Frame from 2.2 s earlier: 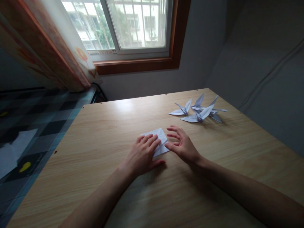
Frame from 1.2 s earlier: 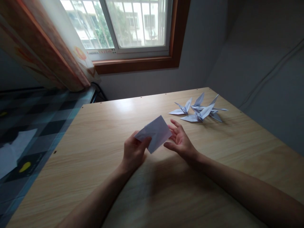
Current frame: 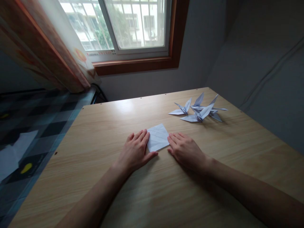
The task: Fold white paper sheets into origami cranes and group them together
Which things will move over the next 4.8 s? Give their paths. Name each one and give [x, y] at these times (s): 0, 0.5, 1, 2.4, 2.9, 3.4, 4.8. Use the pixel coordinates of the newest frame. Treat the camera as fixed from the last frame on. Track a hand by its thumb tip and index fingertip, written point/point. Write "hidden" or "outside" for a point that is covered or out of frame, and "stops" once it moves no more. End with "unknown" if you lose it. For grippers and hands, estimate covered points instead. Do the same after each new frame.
left hand: [156, 152]/[151, 134] [157, 152]/[154, 145] [152, 142]/[148, 146] [151, 145]/[153, 145] [151, 149]/[154, 143] [152, 151]/[156, 144] [157, 162]/[161, 144]
right hand: [168, 149]/[166, 139] [166, 148]/[169, 151] [166, 141]/[169, 143] [167, 154]/[164, 155] [173, 149]/[160, 139] [174, 142]/[165, 136] [160, 153]/[166, 144]

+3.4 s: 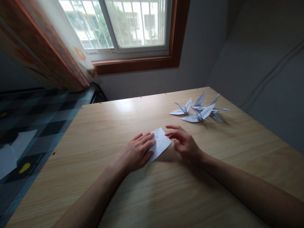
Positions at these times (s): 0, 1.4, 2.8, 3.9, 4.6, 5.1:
left hand: [152, 152]/[156, 144] [157, 163]/[161, 144] [158, 168]/[153, 129] [159, 161]/[155, 145] [153, 149]/[149, 154] [156, 159]/[162, 152]
right hand: [175, 143]/[166, 137] [160, 154]/[167, 144] [170, 157]/[169, 154] [172, 145]/[174, 149] [159, 159]/[155, 152] [158, 159]/[154, 154]

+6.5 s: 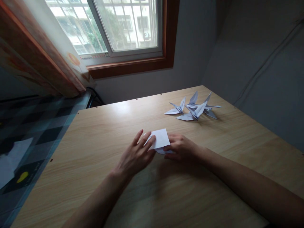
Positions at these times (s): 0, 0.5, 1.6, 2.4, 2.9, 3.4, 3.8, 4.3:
partly folded white paper: [160, 140] [157, 140] [154, 139] [153, 140] [153, 139] [153, 139] [155, 136] [155, 139]
left hand: [154, 152]/[155, 149] [154, 148]/[152, 147] [152, 148]/[150, 153] [151, 155]/[146, 133] [149, 147]/[146, 148] [151, 148]/[149, 132] [152, 149]/[150, 132] [153, 147]/[155, 144]
right hand: [165, 157]/[166, 153] [163, 149]/[167, 150] [162, 151]/[153, 150] [162, 153]/[151, 144] [160, 149]/[153, 147] [156, 161]/[148, 147] [156, 160]/[151, 144] [152, 159]/[152, 150]

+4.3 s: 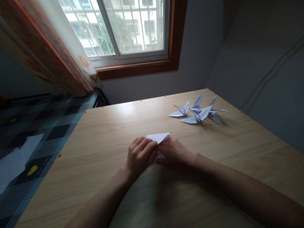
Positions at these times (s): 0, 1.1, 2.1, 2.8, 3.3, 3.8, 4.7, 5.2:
partly folded white paper: [159, 140] [158, 141] [158, 143] [159, 151] [160, 150] [160, 147] [161, 140] [163, 140]
left hand: [156, 148]/[159, 146] [153, 146]/[151, 132] [149, 144]/[154, 137] [150, 144]/[150, 147] [152, 146]/[149, 144] [161, 157]/[159, 158] [157, 153]/[160, 149] [155, 153]/[159, 155]
right hand: [155, 160]/[154, 151] [162, 156]/[153, 144] [162, 149]/[164, 150] [165, 146]/[163, 146] [168, 141]/[167, 143] [170, 143]/[169, 148] [174, 158]/[163, 153] [171, 144]/[170, 143]

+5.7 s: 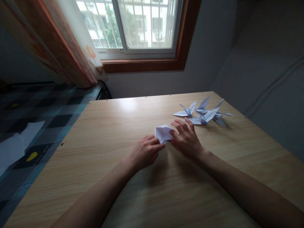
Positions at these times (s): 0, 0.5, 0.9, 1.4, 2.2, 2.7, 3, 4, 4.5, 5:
partly folded white paper: [163, 134] [163, 133] [163, 132] [163, 135] [162, 149] [162, 148] [163, 151] [161, 153] [163, 154] [164, 152]
left hand: [158, 149]/[165, 149] [157, 150]/[164, 150] [156, 152]/[163, 150] [160, 151]/[166, 150] [155, 139]/[157, 139] [156, 141]/[158, 135] [157, 144]/[160, 128] [163, 171]/[157, 151] [165, 168]/[157, 152] [160, 159]/[160, 147]
right hand: [171, 135]/[170, 135] [171, 134]/[172, 124] [168, 135]/[167, 128] [170, 131]/[168, 130] [165, 139]/[167, 142] [164, 138]/[162, 135] [165, 133]/[166, 139] [162, 172]/[164, 149] [166, 153]/[165, 146] [171, 148]/[162, 138]

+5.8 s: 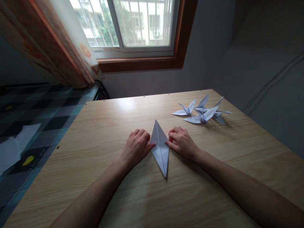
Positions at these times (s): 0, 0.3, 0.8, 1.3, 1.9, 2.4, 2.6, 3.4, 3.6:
left hand: [154, 144]/[148, 142] [153, 143]/[155, 142] [153, 143]/[151, 135] [154, 142]/[155, 141] [149, 144]/[152, 145] [152, 145]/[155, 148] [155, 145]/[154, 148] [152, 141]/[152, 141] [150, 142]/[155, 143]
right hand: [166, 143]/[170, 144] [166, 142]/[165, 142] [166, 143]/[167, 141] [169, 138]/[169, 138] [173, 151]/[166, 153] [168, 142]/[166, 140] [165, 143]/[165, 134] [170, 138]/[168, 139] [171, 139]/[166, 142]

